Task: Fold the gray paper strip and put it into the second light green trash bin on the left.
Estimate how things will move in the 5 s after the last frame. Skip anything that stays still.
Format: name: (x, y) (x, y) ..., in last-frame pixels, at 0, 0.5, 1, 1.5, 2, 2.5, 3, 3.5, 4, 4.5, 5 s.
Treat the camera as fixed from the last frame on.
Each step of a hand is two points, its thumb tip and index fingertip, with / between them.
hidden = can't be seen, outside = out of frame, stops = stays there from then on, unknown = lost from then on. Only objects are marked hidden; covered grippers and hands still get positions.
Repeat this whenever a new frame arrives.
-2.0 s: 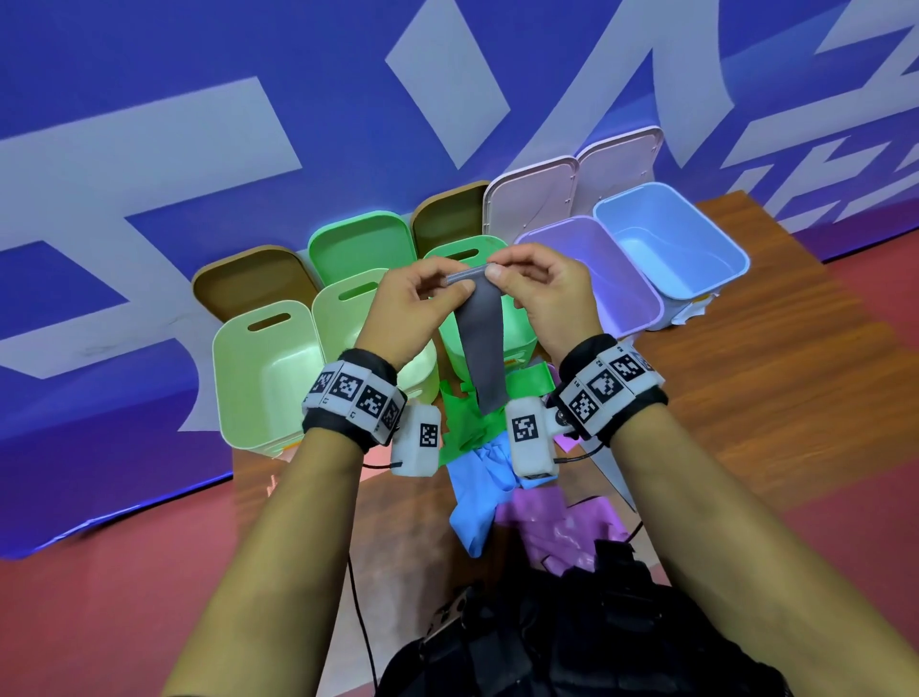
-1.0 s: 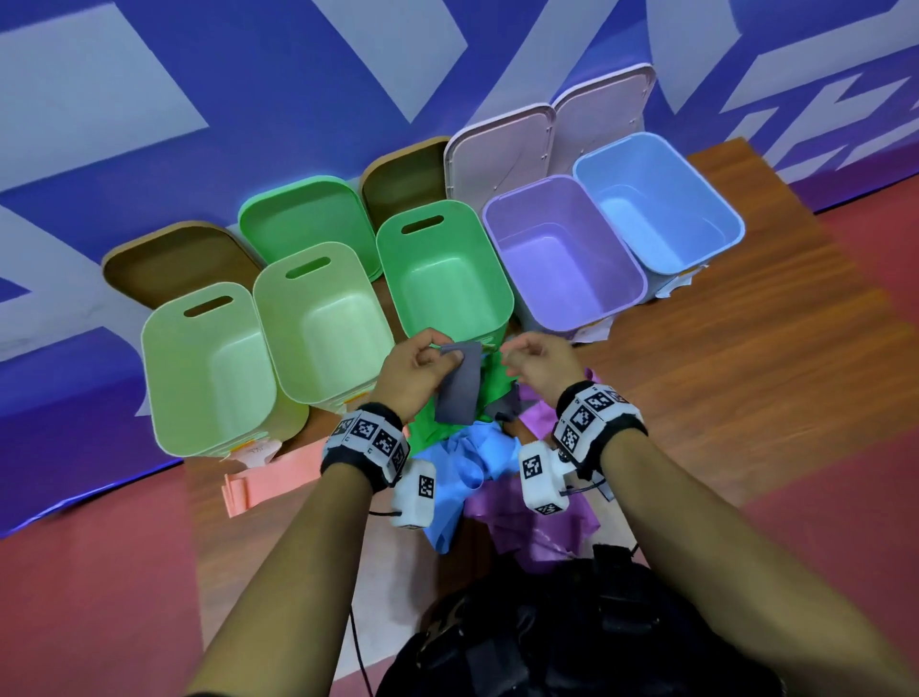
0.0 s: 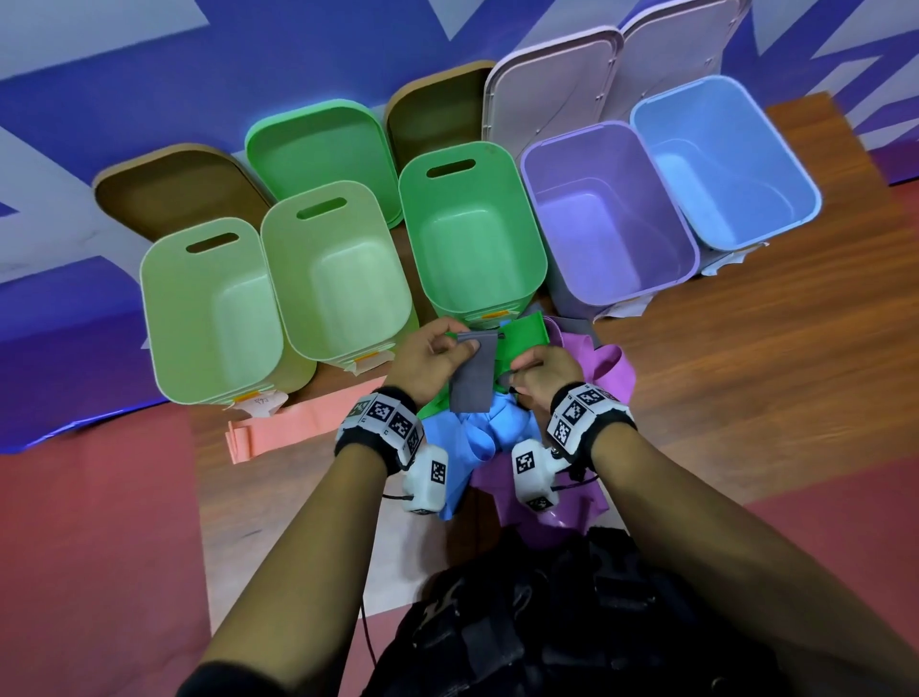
gray paper strip bundle: (472, 371) (471, 361) (470, 350) (470, 336) (478, 326) (463, 308) (450, 304) (464, 321) (468, 301) (467, 310) (470, 314)
gray paper strip: (507, 384) (506, 359) (522, 353) (483, 357) (506, 330) (494, 309) (495, 303) (461, 338) hidden hidden hidden
left hand: (473, 343)/(470, 340) (469, 330)/(466, 329) (470, 309)/(462, 310) (456, 283)/(475, 255) (459, 259)/(471, 240) (449, 248)/(445, 220) (435, 234)/(437, 216) (444, 231)/(446, 224) (440, 247)/(456, 215) (438, 245)/(458, 226) (465, 250)/(466, 241)
right hand: (504, 382)/(510, 372) (519, 348)/(504, 327) (520, 298)/(492, 265) (504, 286)/(468, 235) (505, 265)/(499, 231) (497, 244)/(496, 246) (508, 216)/(506, 213) (458, 261)/(474, 225) (484, 242)/(473, 208) (479, 254)/(489, 238) (482, 247)/(487, 227)

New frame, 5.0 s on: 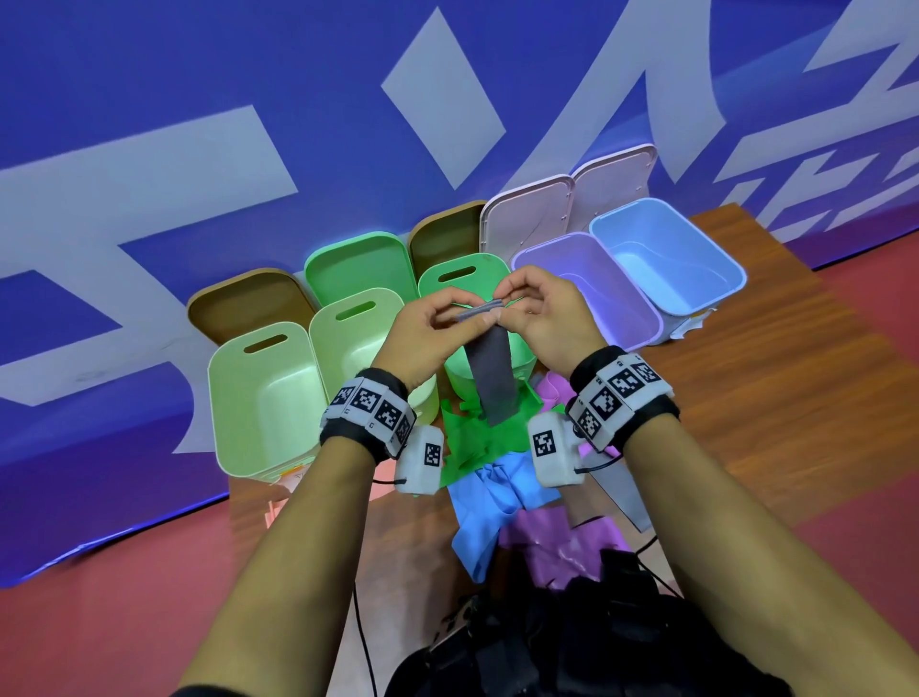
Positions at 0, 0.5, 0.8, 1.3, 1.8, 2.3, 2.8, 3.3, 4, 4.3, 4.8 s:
gray paper strip bundle: (491, 364) (493, 361) (489, 362) (491, 361) (498, 381) (510, 410) (528, 429) (532, 433) (526, 438) stops
gray paper strip: (623, 492) (623, 492) (623, 492) (623, 492) (623, 492) (623, 492) (623, 492) (620, 462) (597, 448) (586, 442) (566, 430)
pinkish purple paper strip: (554, 389) (554, 389) (554, 389) (554, 389) (554, 389) (554, 389) (554, 389) (554, 389) (554, 389) (554, 389) (597, 424)
left hand: (484, 317)/(483, 311) (480, 327)/(478, 308) (482, 324)/(478, 301) (484, 329)/(483, 314) (498, 353)/(499, 347) (519, 380)/(518, 372) (531, 407)/(535, 398) (535, 413)/(538, 403) (528, 418)/(526, 414) (538, 415)/(536, 410) (532, 409)/(531, 401)
right hand: (495, 315)/(498, 299) (492, 317)/(494, 297) (490, 312)/(495, 303) (500, 317)/(509, 291) (532, 346)/(526, 339) (564, 401)/(556, 399) (581, 445)/(573, 435) (601, 445)/(589, 442) (584, 464)/(583, 454) (585, 459)/(580, 451) (553, 419)/(555, 410)

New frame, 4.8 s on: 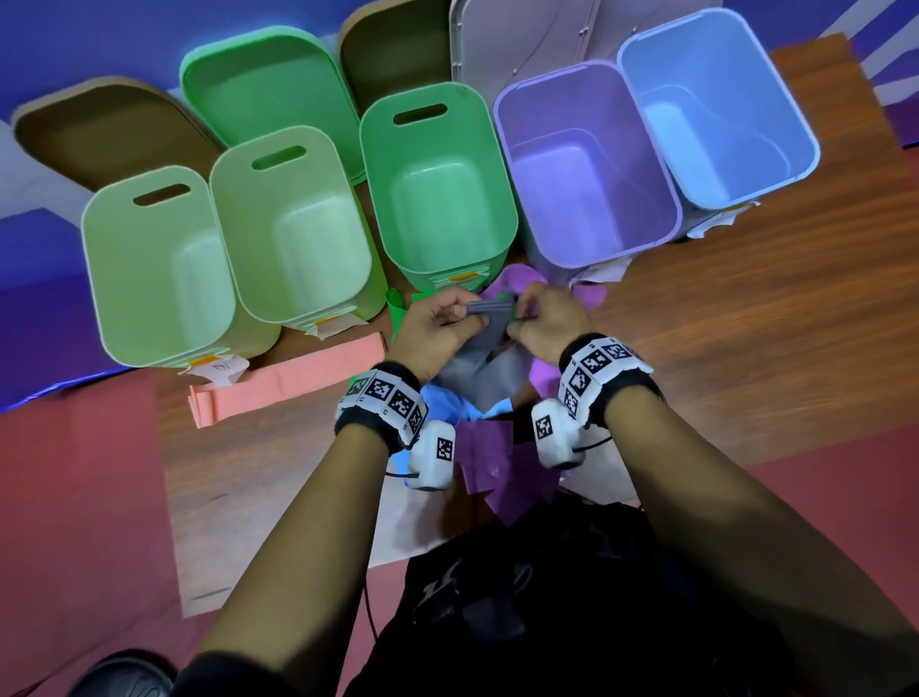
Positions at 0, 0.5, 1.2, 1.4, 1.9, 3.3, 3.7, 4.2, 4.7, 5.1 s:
gray paper strip bundle: (471, 349) (416, 330) (401, 332) (409, 341) (380, 364) (366, 324) (369, 315) (364, 298) (358, 289) (360, 291)
gray paper strip: (501, 377) (429, 389) (143, 412) (100, 467) outside (43, 552) outside hidden hidden hidden
pinkish purple paper strip: (544, 374) (473, 370) (276, 432) (278, 464) (247, 523) (369, 431) stops
left hand: (486, 320)/(485, 311) (410, 296)/(408, 283) (381, 286)/(415, 271) (396, 297)/(431, 276) (385, 281)/(392, 338) (350, 279)/(379, 264) (351, 280)/(352, 238) (324, 234)/(341, 191) (302, 231)/(327, 185) (325, 229)/(332, 185)
right hand: (514, 331)/(518, 321) (463, 295)/(458, 297) (448, 228)/(423, 226) (445, 243)/(414, 239) (415, 269)/(376, 258) (404, 286)/(402, 277) (362, 279)/(363, 267) (371, 242)/(384, 211) (374, 223)/(376, 201) (362, 218)/(371, 203)

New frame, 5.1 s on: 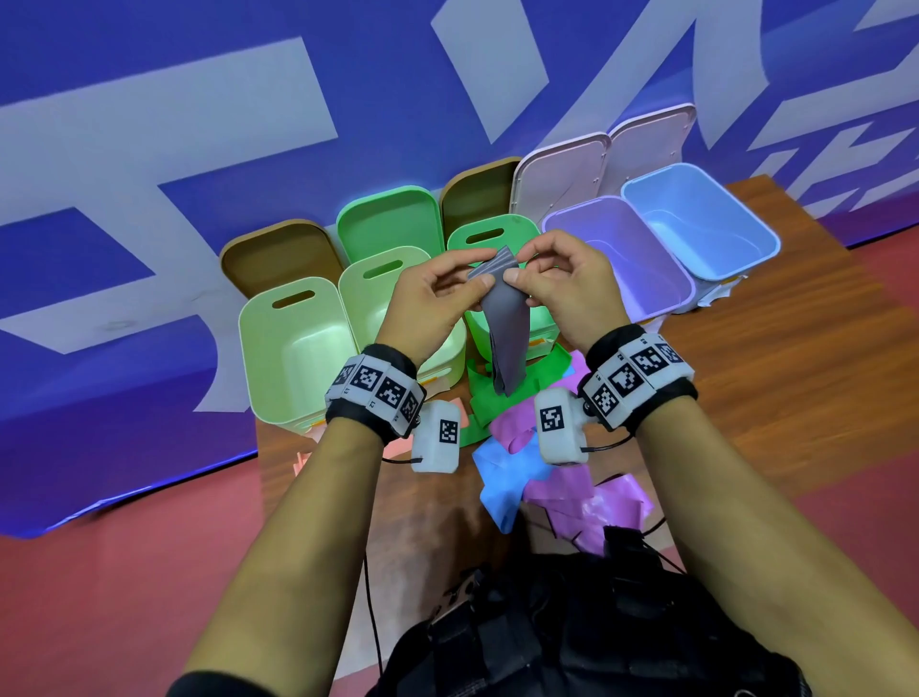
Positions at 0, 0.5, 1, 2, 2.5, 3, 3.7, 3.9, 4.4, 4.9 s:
gray paper strip bundle: (505, 322) (502, 326) (491, 321) (500, 292) (456, 301) (417, 402) (419, 472) (418, 481) (420, 482) (398, 491)
left hand: (487, 282)/(490, 256) (489, 280)/(488, 263) (482, 276)/(486, 258) (529, 297)/(500, 268) (478, 347)/(449, 333) (399, 459)/(384, 427) (377, 512)/(366, 479) (370, 516)/(364, 480) (373, 516)/(371, 472) (357, 527)/(350, 477)
right hand: (510, 274)/(520, 262) (512, 270)/(512, 238) (501, 283)/(504, 266) (507, 240)/(526, 233) (479, 263)/(495, 260) (444, 380)/(458, 380) (461, 451)/(469, 450) (461, 467)/(465, 461) (469, 464)/(473, 453) (419, 503)/(411, 480)

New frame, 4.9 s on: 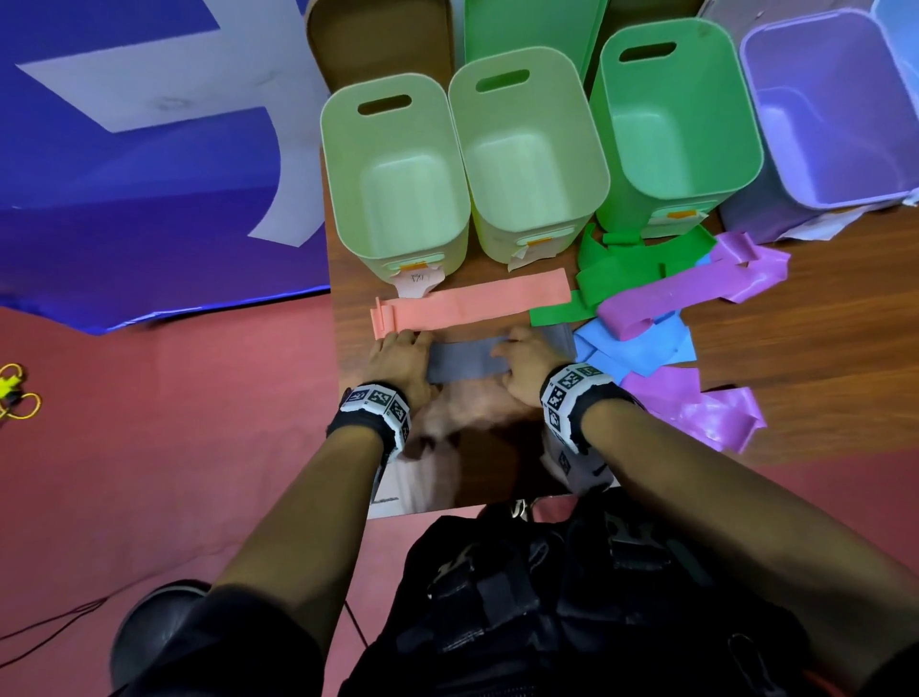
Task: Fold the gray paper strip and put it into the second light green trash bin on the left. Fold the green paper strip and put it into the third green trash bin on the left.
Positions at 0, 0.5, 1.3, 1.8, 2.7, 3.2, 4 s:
gray paper strip bundle: (471, 358) (462, 360) (464, 359) (490, 355) (408, 376) stops
green paper strip: (636, 266) (636, 266) (636, 266) (636, 266) (636, 266) (655, 259) (647, 264)
left hand: (436, 386)/(430, 335) (428, 386)/(405, 342) (417, 395)/(404, 348) (474, 366)/(470, 333) (617, 287)/(611, 260) (624, 266)/(620, 240) (622, 269)/(620, 247)
right hand: (503, 375)/(495, 350) (503, 388)/(478, 351) (495, 390)/(487, 365) (529, 355)/(526, 333) (686, 284)/(672, 269) (702, 271)/(681, 254) (690, 284)/(671, 272)

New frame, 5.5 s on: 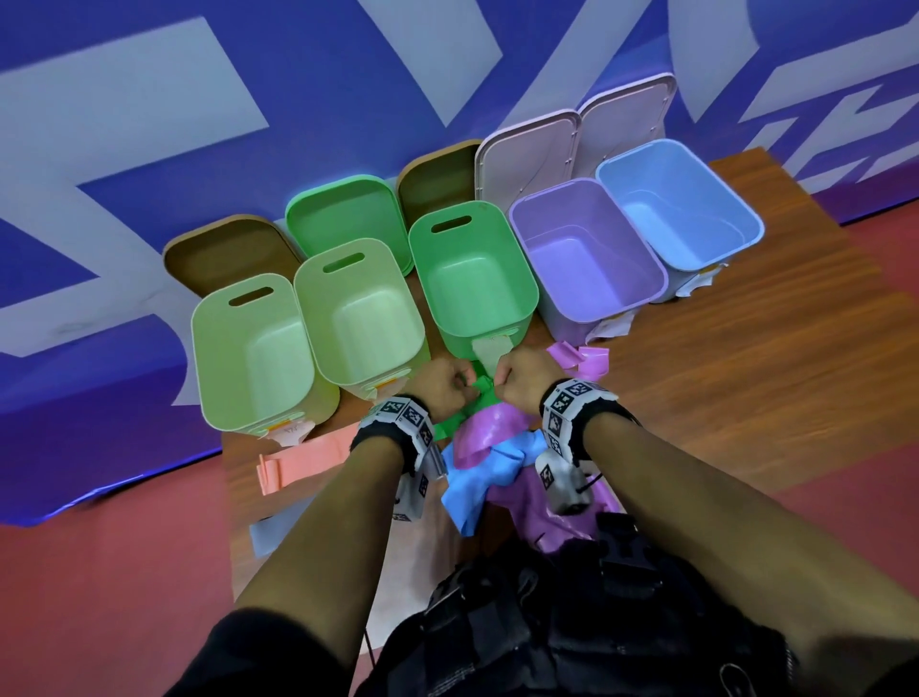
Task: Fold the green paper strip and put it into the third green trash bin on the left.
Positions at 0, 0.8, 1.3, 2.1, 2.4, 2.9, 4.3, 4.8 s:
pinkish purple paper strip: (491, 425) (463, 379) (455, 378) (484, 422) stops
green paper strip: (481, 394) (449, 344) (451, 334) (462, 331) (457, 333) (458, 320) (453, 295) (444, 282)
left hand: (474, 391)/(470, 390) (434, 335)/(446, 327) (425, 309)/(437, 308) (441, 283)/(433, 282) (438, 274)/(435, 273) (430, 261)/(428, 257) (404, 239)/(409, 225) (407, 203)/(413, 190)
right hand: (504, 390)/(497, 394) (468, 333)/(456, 335) (446, 307)/(443, 303) (451, 272)/(455, 269) (453, 272)/(458, 257) (468, 265)/(461, 251) (500, 211)/(477, 196) (497, 198)/(469, 181)

